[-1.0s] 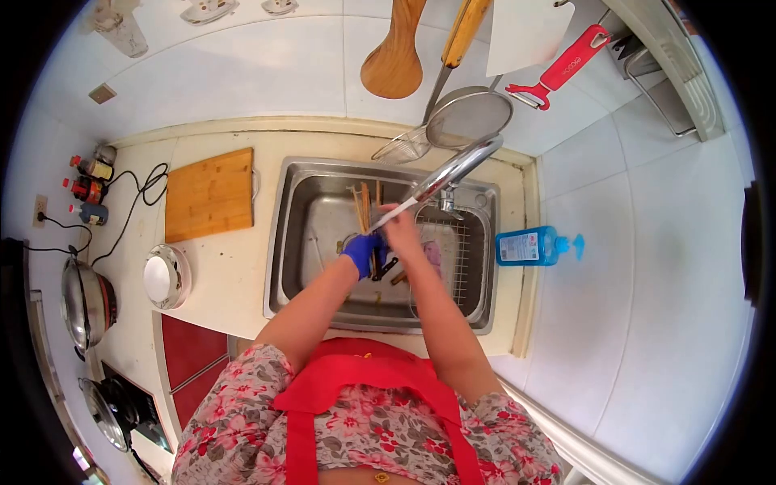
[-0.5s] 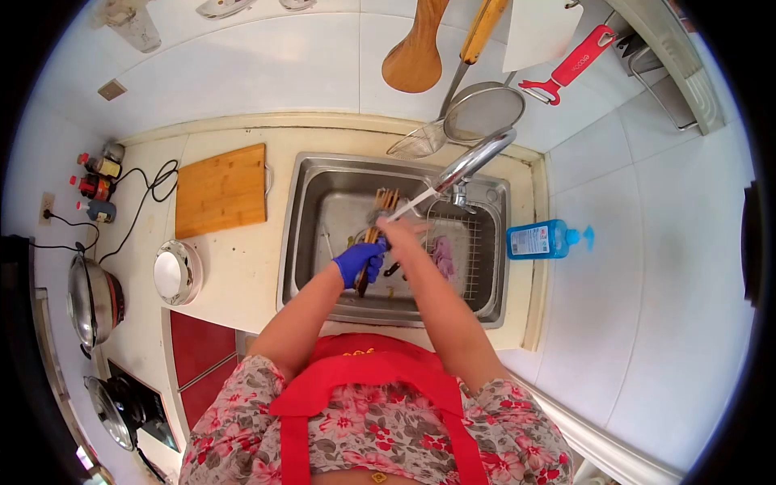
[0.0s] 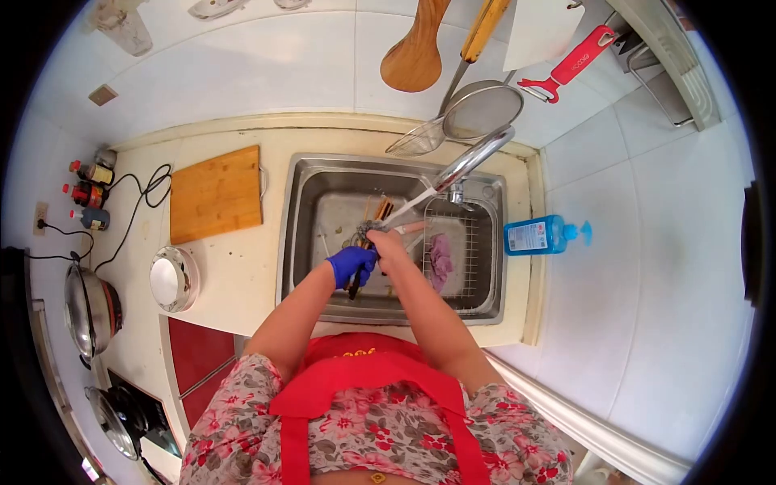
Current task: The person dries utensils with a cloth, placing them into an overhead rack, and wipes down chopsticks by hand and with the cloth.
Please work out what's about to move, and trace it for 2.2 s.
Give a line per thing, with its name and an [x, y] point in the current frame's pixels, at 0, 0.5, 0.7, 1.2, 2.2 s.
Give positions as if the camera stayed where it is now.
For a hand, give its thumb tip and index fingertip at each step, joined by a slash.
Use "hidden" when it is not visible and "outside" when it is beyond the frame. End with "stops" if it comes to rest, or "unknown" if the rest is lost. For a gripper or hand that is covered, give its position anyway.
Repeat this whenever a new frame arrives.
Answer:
bundle of wooden chopsticks: [367, 240] [373, 240] [380, 228] [383, 238] [377, 254]
steel wool scrubber: [367, 230] [382, 247] [439, 209] [428, 212] [404, 219]
left hand: [379, 253]/[372, 260] [365, 257]/[359, 252] [374, 247]/[367, 243] [371, 256]/[367, 251] [384, 258]/[382, 271]
right hand: [369, 230]/[380, 226] [388, 226]/[392, 223] [436, 216]/[441, 211] [385, 225]/[393, 212] [402, 215]/[392, 216]

